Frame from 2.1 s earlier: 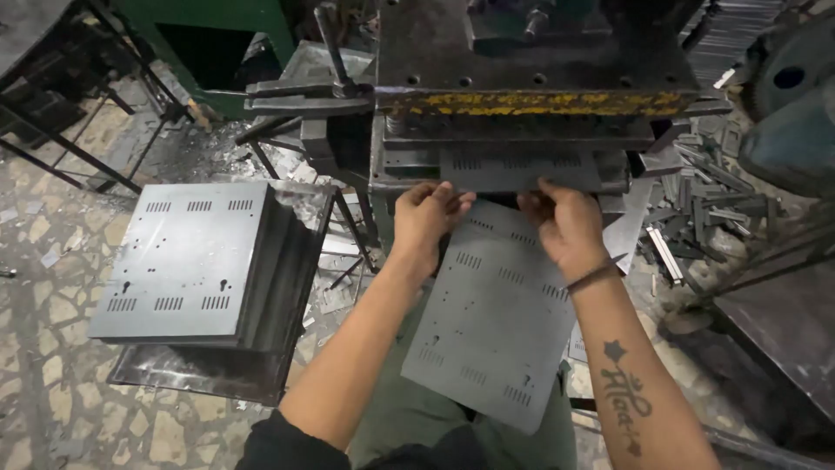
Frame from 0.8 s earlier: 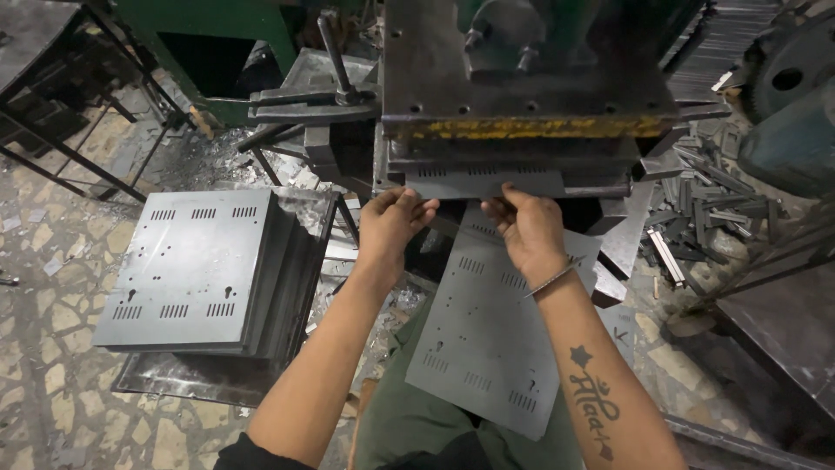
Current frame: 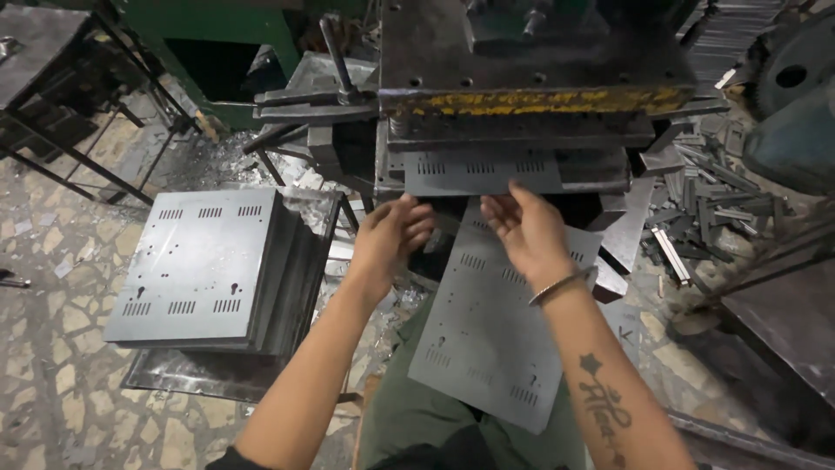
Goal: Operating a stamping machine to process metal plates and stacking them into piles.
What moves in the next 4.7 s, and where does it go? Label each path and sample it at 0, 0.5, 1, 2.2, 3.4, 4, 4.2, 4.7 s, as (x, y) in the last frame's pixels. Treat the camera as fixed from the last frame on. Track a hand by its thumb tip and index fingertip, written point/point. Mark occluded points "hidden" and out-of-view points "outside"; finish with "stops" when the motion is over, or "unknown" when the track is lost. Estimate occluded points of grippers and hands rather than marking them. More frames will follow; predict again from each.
slotted grey metal plate: (481, 170) (493, 200) (540, 311) (406, 320) stops
slotted grey metal plate: (198, 265) (198, 265) (198, 265) (187, 266) (211, 268) (446, 226) (478, 204) (504, 168)
left hand: (405, 197)/(410, 202) (415, 234)/(424, 240) (426, 360)/(437, 351) (119, 275)/(108, 301) (157, 321)/(181, 325) (387, 229)/(397, 234) (426, 195)/(416, 203) (433, 188)/(437, 195)
right hand: (513, 184)/(511, 191) (518, 232)/(519, 247) (521, 411)/(515, 402) (483, 389)/(467, 394) (467, 379)/(449, 381) (484, 297)/(470, 304) (521, 246)/(514, 259) (536, 175)/(535, 183)

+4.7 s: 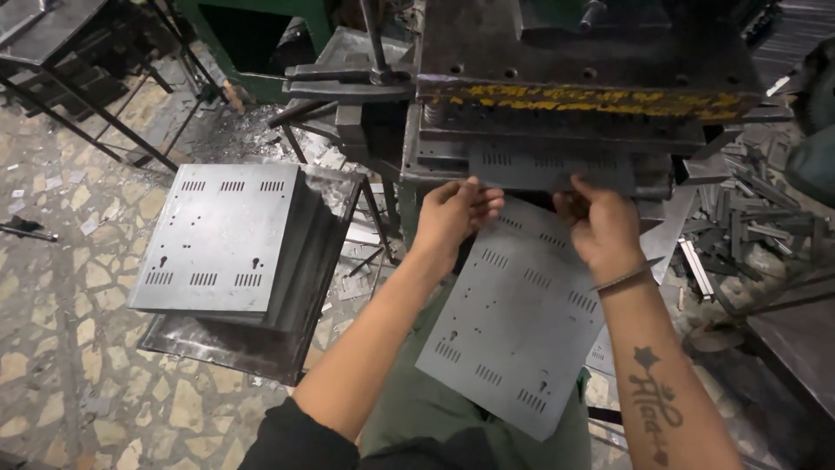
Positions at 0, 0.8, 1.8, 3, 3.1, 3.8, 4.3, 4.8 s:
slotted grey metal plate: (549, 164) (521, 167) (522, 171) (535, 234) (542, 270) (550, 321) (516, 351) (506, 322)
left hand: (471, 180)/(472, 187) (440, 177)/(451, 183) (440, 176)/(450, 181) (442, 307)/(447, 281) (440, 341)/(444, 317) (443, 326)/(448, 312) (407, 297)/(438, 304) (380, 318)/(408, 291)
right hand: (577, 175)/(575, 183) (543, 176)/(552, 182) (542, 174)/(546, 182) (558, 322)/(543, 324) (550, 371)/(543, 358) (560, 421)/(558, 403) (563, 467)/(550, 422) (607, 429)/(577, 396)

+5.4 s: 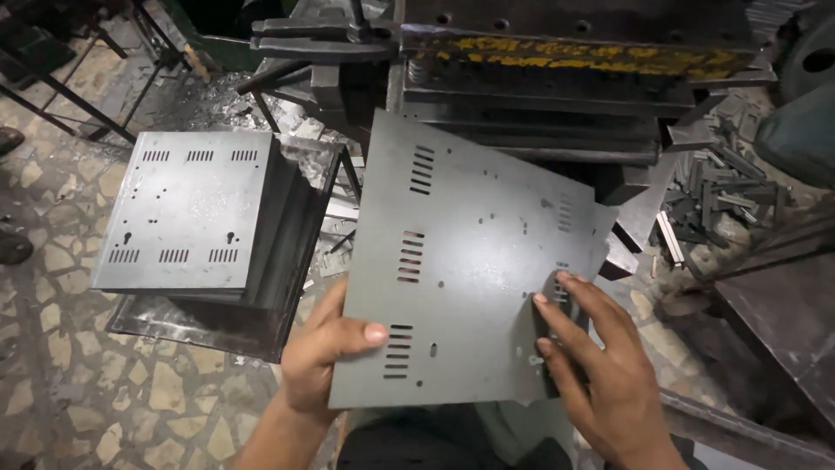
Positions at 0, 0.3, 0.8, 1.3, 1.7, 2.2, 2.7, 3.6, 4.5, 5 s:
slotted grey metal plate: (476, 268) (477, 258) (485, 256) (472, 258) (470, 260) (474, 263) (475, 267) (512, 313) (517, 296) (517, 296)
slotted grey metal plate: (188, 210) (188, 210) (188, 210) (188, 210) (188, 210) (188, 210) (188, 210) (188, 210) (187, 220) (200, 249)
left hand: (367, 330)/(399, 267) (387, 358)/(412, 253) (388, 361)/(410, 251) (363, 339)/(397, 269) (359, 324)/(362, 327) (352, 307)/(365, 281) (359, 302)/(369, 280) (432, 301)/(438, 282) (114, 231)/(96, 257) (147, 308)/(151, 334)
right hand: (541, 349)/(535, 301) (550, 344)/(546, 295) (554, 340)/(536, 297) (550, 350)/(530, 308) (531, 404)/(525, 348) (538, 400)/(534, 354) (535, 389)/(529, 335) (566, 377)/(560, 370) (621, 365)/(609, 349) (594, 353)/(578, 340)

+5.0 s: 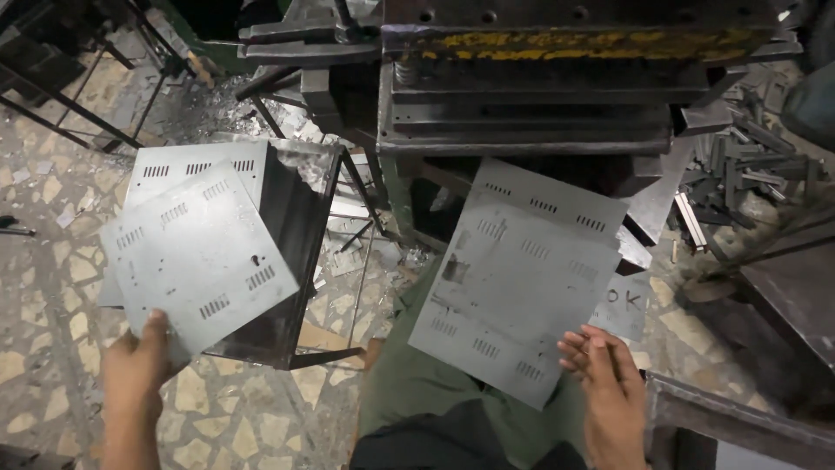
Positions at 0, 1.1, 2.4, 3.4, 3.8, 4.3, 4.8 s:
slotted grey metal plate: (198, 258) (559, 142) (540, 117) (512, 123) (513, 114) (509, 117) (520, 184)
left hand: (153, 319)/(159, 344) (458, 175)/(470, 179) (453, 144)/(460, 146) (425, 140)/(431, 139) (426, 137)/(431, 139) (419, 141)/(426, 148) (441, 246)/(440, 240)
right hand: (599, 344)/(583, 331) (581, 163)/(566, 179) (563, 131)/(567, 135) (536, 125)/(545, 139) (536, 132)/(542, 141) (531, 139)/(545, 141) (546, 255)/(535, 269)

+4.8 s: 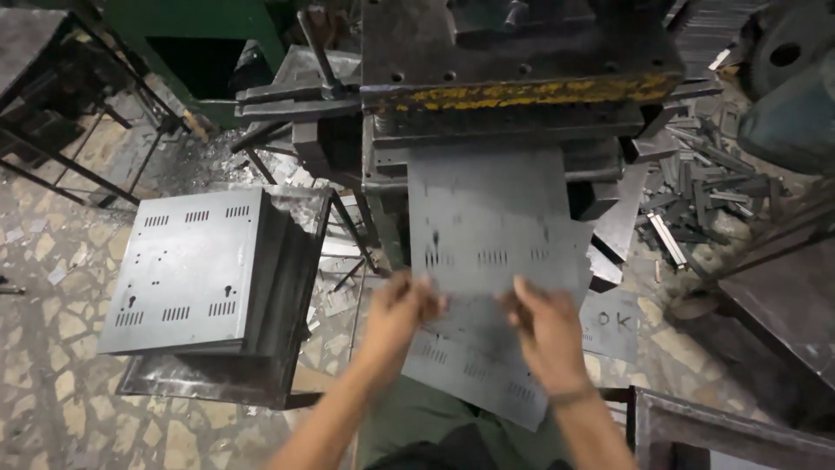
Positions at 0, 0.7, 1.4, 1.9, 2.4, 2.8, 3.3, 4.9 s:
slotted grey metal plate: (489, 219) (511, 322) (485, 316) stops
slotted grey metal plate: (187, 270) (187, 270) (184, 273) (191, 268) (136, 263) (158, 287) (144, 287) (135, 330)
left hand: (423, 280)/(423, 275) (415, 364)/(414, 351) (124, 278)/(105, 306) (164, 322)/(110, 338) (14, 342)/(23, 338) (59, 441)/(114, 412) (141, 380)/(157, 370) (111, 433)/(140, 425)
right hand: (520, 283)/(511, 297) (517, 420)/(497, 422) (525, 415)/(506, 420) (508, 401)/(488, 408) (529, 378)/(512, 381) (540, 371)/(520, 371) (525, 359)/(512, 360) unknown

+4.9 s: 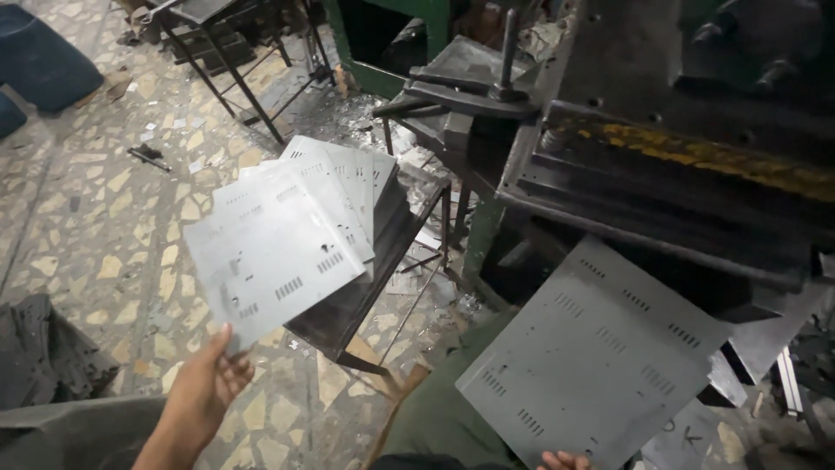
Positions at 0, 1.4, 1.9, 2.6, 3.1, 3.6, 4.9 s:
slotted grey metal plate: (271, 255) (658, 231) (628, 227) (614, 222) (612, 227) (608, 260) (568, 374)
slotted grey metal plate: (320, 196) (320, 196) (320, 196) (320, 196) (320, 196) (320, 196) (277, 250)
left hand: (222, 332)/(241, 335) (600, 229)/(603, 238) (564, 221)/(569, 230) (554, 217)/(556, 225) (558, 213)/(560, 220) (537, 291)/(544, 306) (205, 285)/(210, 300)

